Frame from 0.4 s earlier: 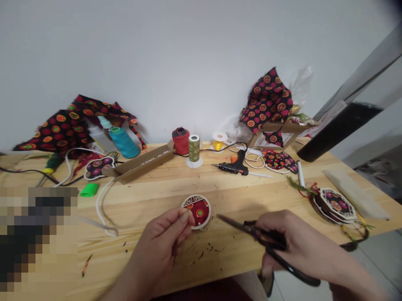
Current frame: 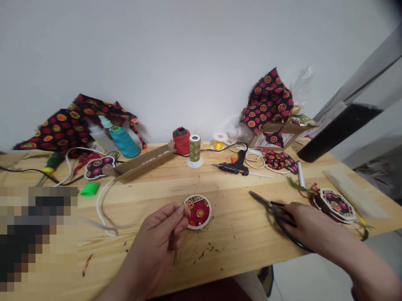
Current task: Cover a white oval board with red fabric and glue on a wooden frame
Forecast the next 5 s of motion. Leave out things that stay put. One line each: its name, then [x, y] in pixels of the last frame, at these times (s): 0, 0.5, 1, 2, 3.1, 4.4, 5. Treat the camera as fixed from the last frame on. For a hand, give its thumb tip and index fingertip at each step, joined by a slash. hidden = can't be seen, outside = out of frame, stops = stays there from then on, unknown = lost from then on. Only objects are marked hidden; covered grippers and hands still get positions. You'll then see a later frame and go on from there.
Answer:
small thin fabric strip: [185, 206] [189, 201] [191, 205] [195, 206] [195, 208] [195, 204] [194, 202]
left hand: [190, 207]/[188, 216] [195, 202]/[194, 214] [197, 203]/[197, 218] [201, 207]/[203, 221] [206, 212]/[202, 230] [201, 209]/[205, 222] [202, 210]/[211, 206]
right hand: [280, 219]/[286, 224] [215, 215]/[213, 205] [193, 218]/[189, 222] [202, 207]/[199, 217] [201, 206]/[196, 213] [199, 203]/[195, 208] [198, 200]/[200, 208]

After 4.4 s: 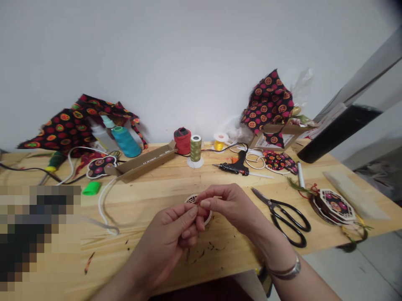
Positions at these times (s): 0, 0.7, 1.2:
small thin fabric strip: [197, 203] [195, 201] [186, 187]
left hand: [202, 208]/[206, 221] [203, 209]/[212, 205] [185, 189]/[184, 173]
right hand: [200, 202]/[197, 207] [200, 199]/[202, 207] [189, 191]/[176, 180]

